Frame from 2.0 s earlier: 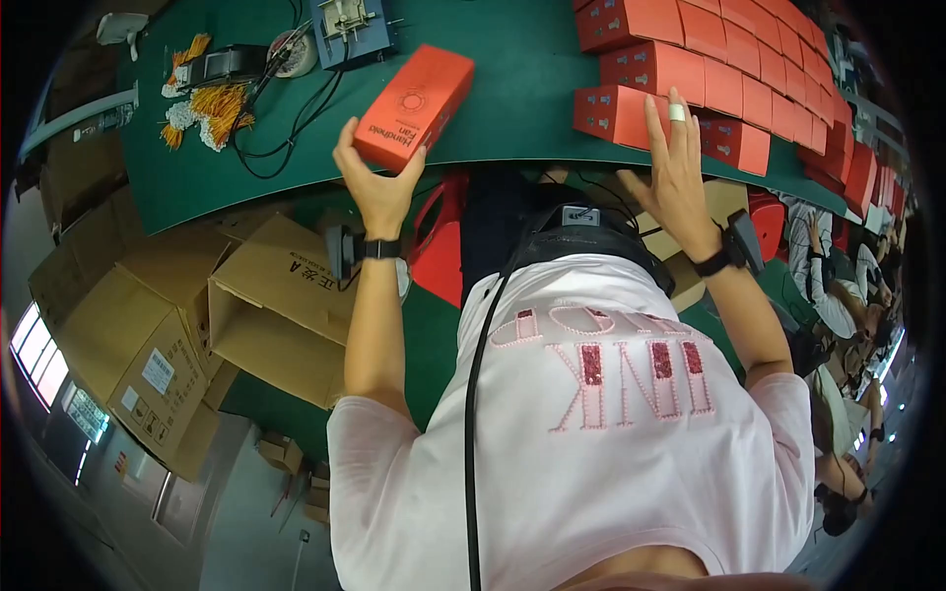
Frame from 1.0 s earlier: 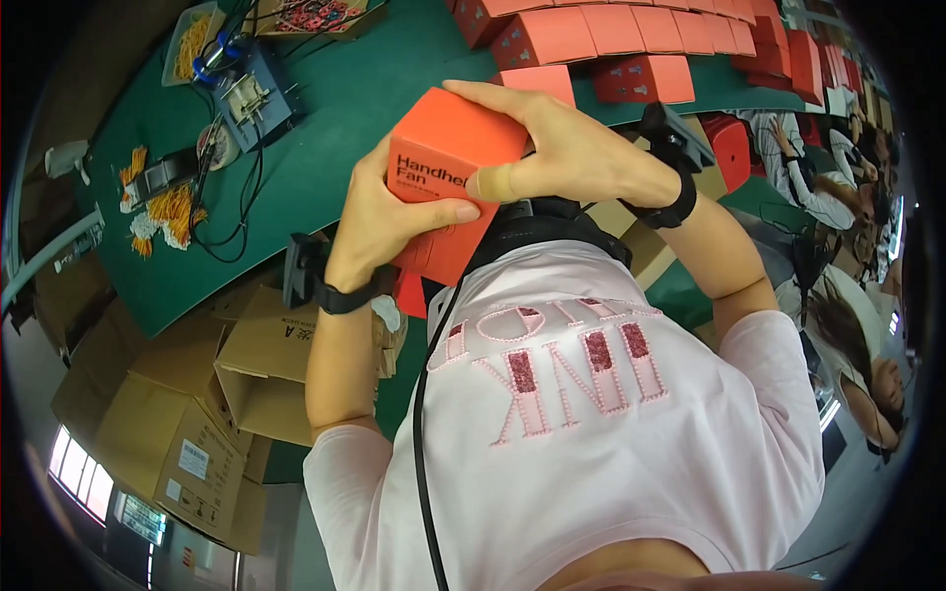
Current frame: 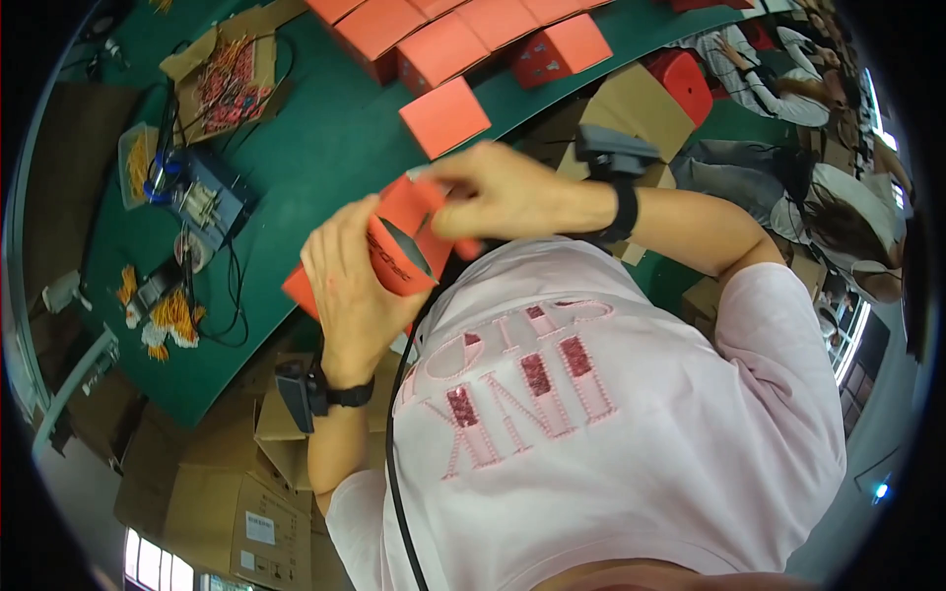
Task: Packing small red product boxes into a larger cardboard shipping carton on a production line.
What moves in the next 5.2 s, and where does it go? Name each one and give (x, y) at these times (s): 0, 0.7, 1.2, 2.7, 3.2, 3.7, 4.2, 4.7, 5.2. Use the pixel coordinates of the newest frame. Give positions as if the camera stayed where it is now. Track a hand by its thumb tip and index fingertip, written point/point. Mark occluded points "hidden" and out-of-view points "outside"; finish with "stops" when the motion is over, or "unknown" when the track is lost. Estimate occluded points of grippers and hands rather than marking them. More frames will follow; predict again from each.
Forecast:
red handheld fan box: (381, 251) (325, 275) (275, 296) (245, 306) stops
grey handheld fan in white bag: hidden (335, 260) (315, 221) (267, 215) (330, 194) (333, 186) (337, 192) (355, 185) (349, 101)
clear plastic tray: hidden (332, 258) (318, 219) hidden hidden hidden hidden hidden (316, 208)
left hand: (424, 260)/(380, 195) (382, 289)/(292, 225) (324, 269)/(270, 234) (208, 216)/(232, 178) (223, 172)/(259, 157) (244, 166)/(272, 136) (227, 152)/(256, 119) (214, 137)/(248, 107) (331, 103)/(311, 81)
right hand: (441, 227)/(426, 208) (410, 228)/(352, 208) (331, 171)/(321, 167) (336, 217)/(330, 196) (381, 223)/(370, 220) (392, 217)/(369, 207) (395, 222)/(362, 199) (421, 242)/(374, 190) (469, 149)/(445, 104)

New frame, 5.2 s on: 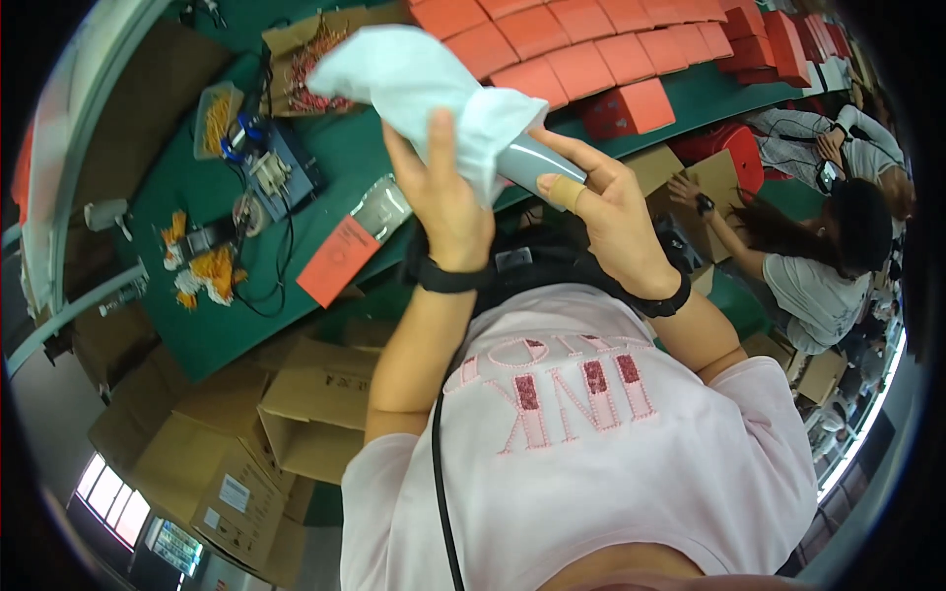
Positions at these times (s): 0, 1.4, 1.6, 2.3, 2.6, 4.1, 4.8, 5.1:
red handheld fan box: (338, 260) (338, 260) (338, 260) (338, 266) (342, 262) (377, 173) (364, 170) (422, 208)
grey handheld fan in white bag: (451, 115) (541, 278) (497, 225) (399, 213) (406, 211) (366, 186) hidden hidden
clear plastic tray: (383, 207) (383, 207) (383, 207) (379, 219) (382, 216) (362, 186) hidden hidden
left hand: (437, 113)/(417, 88) (487, 272)/(501, 242) (440, 295)/(375, 238) (385, 252)/(353, 218) (385, 253)/(353, 216) (419, 201)/(340, 180) (406, 187)/(341, 164) (447, 234)/(384, 193)
right hand: (545, 182)/(530, 138) (553, 311)/(522, 279) (525, 253)/(497, 205) (428, 217)/(415, 200) (427, 211)/(421, 194) (381, 211)/(369, 159) (372, 186)/(358, 149) (419, 260)/(413, 190)

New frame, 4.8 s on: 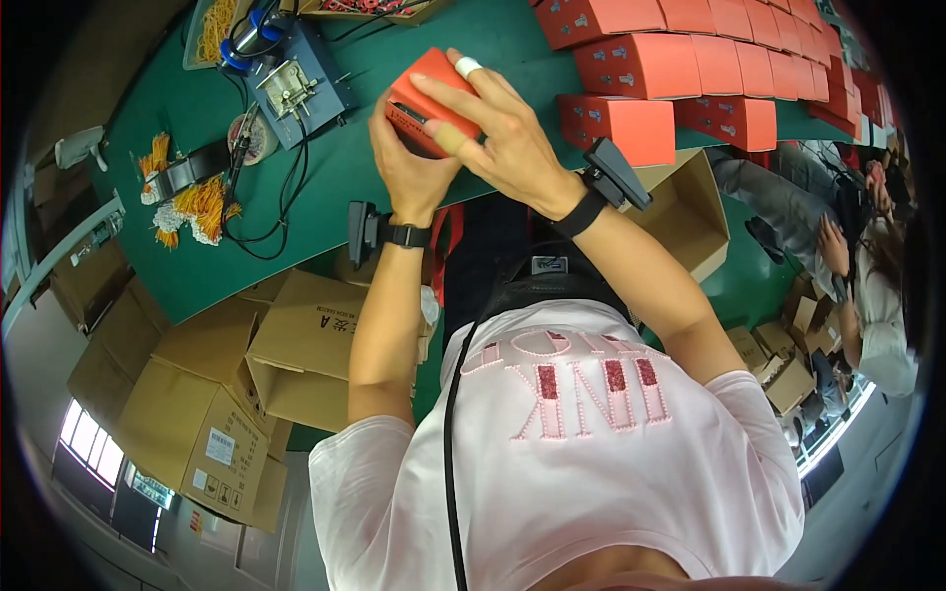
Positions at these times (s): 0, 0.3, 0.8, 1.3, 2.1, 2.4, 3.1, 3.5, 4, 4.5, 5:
red handheld fan box: (429, 103) (521, 178) (514, 169) (553, 104) stops
large cardboard shipping carton: (673, 219) (673, 219) (673, 219) (673, 219) (656, 222) (645, 215) (710, 241) (710, 241) (710, 241) (658, 226) (607, 205)
left hand: (472, 132)/(390, 89) (526, 205)/(464, 143) (514, 153)/(416, 147) (489, 138)/(447, 117) (620, 202)/(623, 167) (599, 173)/(612, 140) (583, 229)/(581, 216) (624, 274)/(621, 239) (588, 220)/(550, 179) (606, 166)/(590, 130) (570, 163)/(564, 157)
right hand: (441, 129)/(431, 76) (510, 247)/(523, 156) (645, 284)/(682, 251) (586, 277)/(602, 254) (580, 235)/(583, 230) (576, 216)/(578, 212) (684, 318)/(690, 290) (743, 387)/(779, 297) (765, 120)/(756, 106) (662, 276)/(668, 286) (602, 283)/(608, 288)

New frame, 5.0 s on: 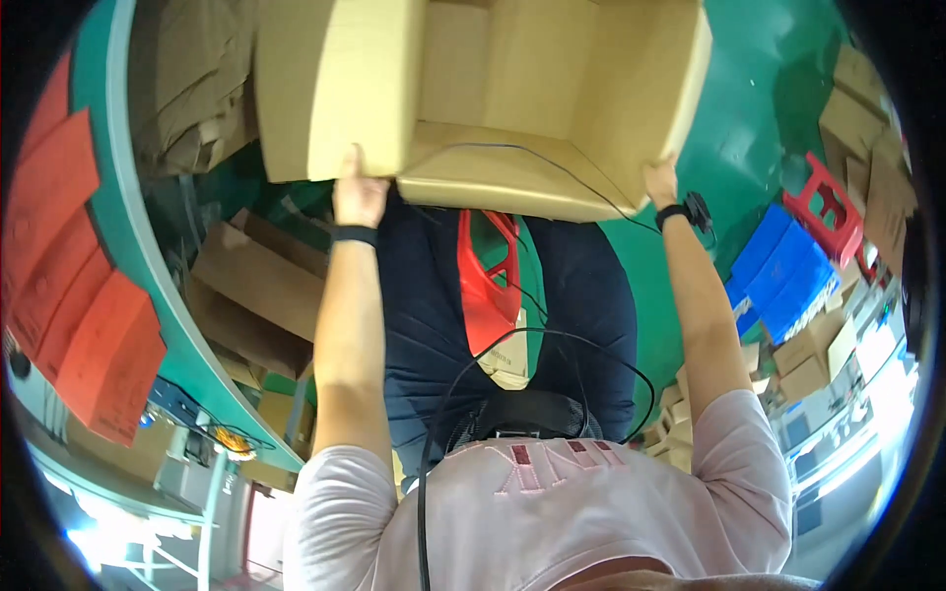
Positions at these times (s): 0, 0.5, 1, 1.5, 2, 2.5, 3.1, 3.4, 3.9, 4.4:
large cardboard shipping carton: (495, 89) (647, 105) (699, 116) (597, 116) (539, 54) (539, 54) (539, 54) (539, 54) (566, 46) (548, 26)
left hand: (352, 145)/(361, 134) (510, 251)/(502, 205) (591, 186)/(614, 121) (602, 11)/outside (287, 60)/(274, 32) unknown
right hand: (644, 157)/(663, 154) (726, 208)/(724, 204) (674, 208)/(669, 205) (613, 222)/(600, 219) (526, 145)/(505, 137) (706, 449)/(687, 430) (657, 305)/(684, 275) (479, 109)/(516, 82) (479, 45)/(491, 35) outside

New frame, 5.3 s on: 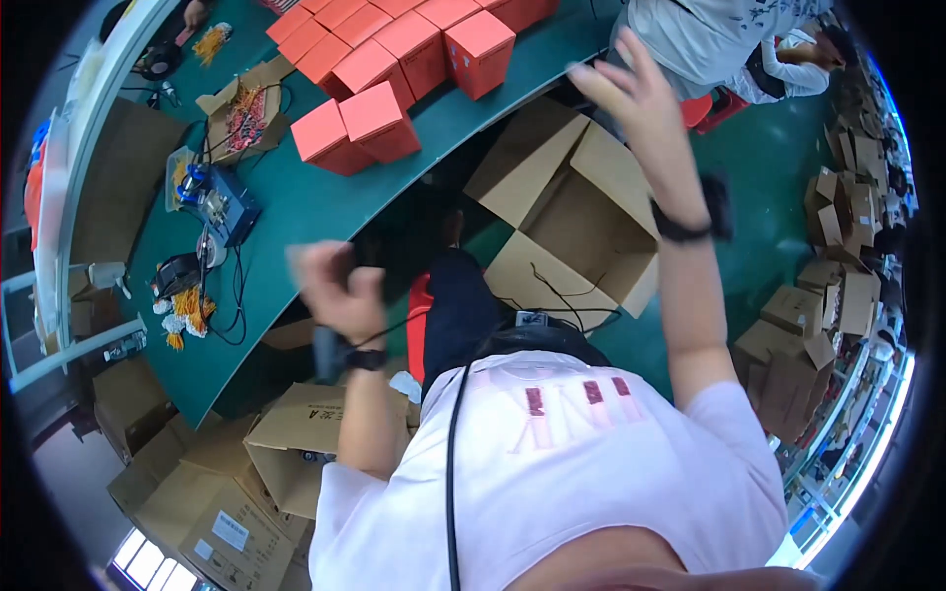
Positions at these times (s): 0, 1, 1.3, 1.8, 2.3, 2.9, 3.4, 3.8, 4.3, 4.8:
red handheld fan box: (325, 140) (260, 226) (258, 207) (261, 212) (240, 271) (586, 230) hidden hidden hidden (553, 177)
red handheld fan box: (380, 123) (291, 190) (290, 166) (294, 169) (285, 220) (620, 246) (584, 224) (578, 215) (572, 205) (564, 193)
red handheld fan box: (480, 53) (336, 161) (333, 128) (340, 138) (344, 180) (631, 279) (600, 235) (587, 233) (570, 231) (553, 229)
left hand: (369, 261)/(341, 241) (264, 227)/(272, 229) (260, 206)/(271, 214) (266, 214)/(270, 218) (243, 275)/(243, 267) (580, 240)/(577, 229) (550, 196)/(545, 183) (524, 162)/(527, 160) (531, 270)/(554, 268) (479, 286)/(505, 293)
right hand: (584, 72)/(618, 37) (343, 173)/(359, 130) (344, 147)/(361, 106) (342, 165)/(361, 94) (338, 214)/(378, 159) (635, 279)/(644, 278) (596, 227)/(596, 228) (568, 209)/(575, 204) (625, 224)/(613, 218) (613, 191)/(639, 165)

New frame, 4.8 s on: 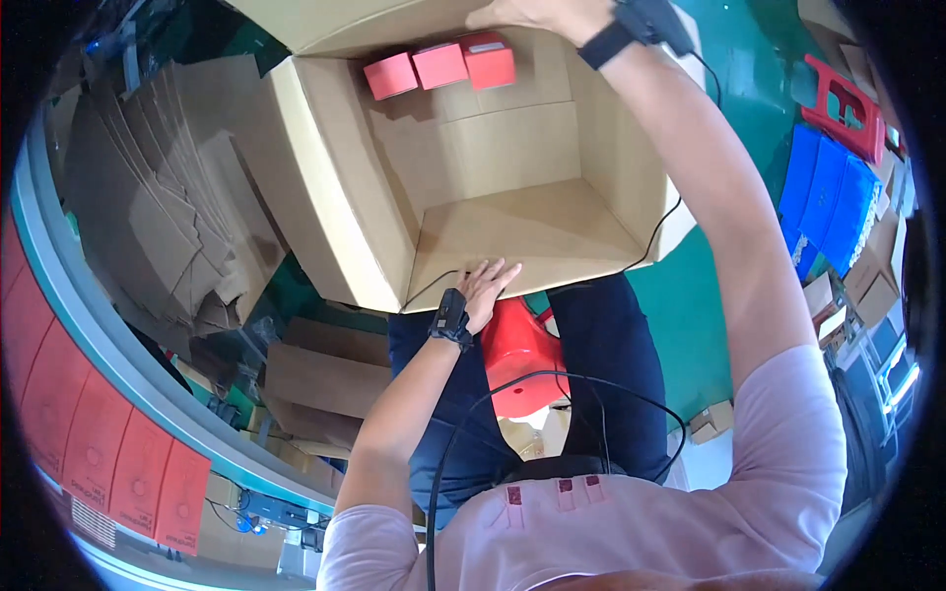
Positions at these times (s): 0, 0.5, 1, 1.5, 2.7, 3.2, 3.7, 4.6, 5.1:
pair of red fan boxes: (160, 488) (160, 488) (160, 488) (160, 488) (160, 488) (160, 488) (160, 488) (160, 488) (176, 504)
large cardboard shipping carton: (473, 155) (449, 168) (470, 142) (464, 133) stops
left hand: (483, 294)/(519, 265) (491, 303)/(515, 280) (481, 311)/(512, 278) (527, 263)/(493, 179) (461, 502)/(451, 454) (432, 384)/(414, 364) (418, 457)/(383, 461) (217, 559)/(211, 503) (209, 534)/(200, 492)
right hand: outside (483, 24)/outside (478, 9)/outside (472, 98)/(513, 60) (513, 97)/(535, 58) unknown

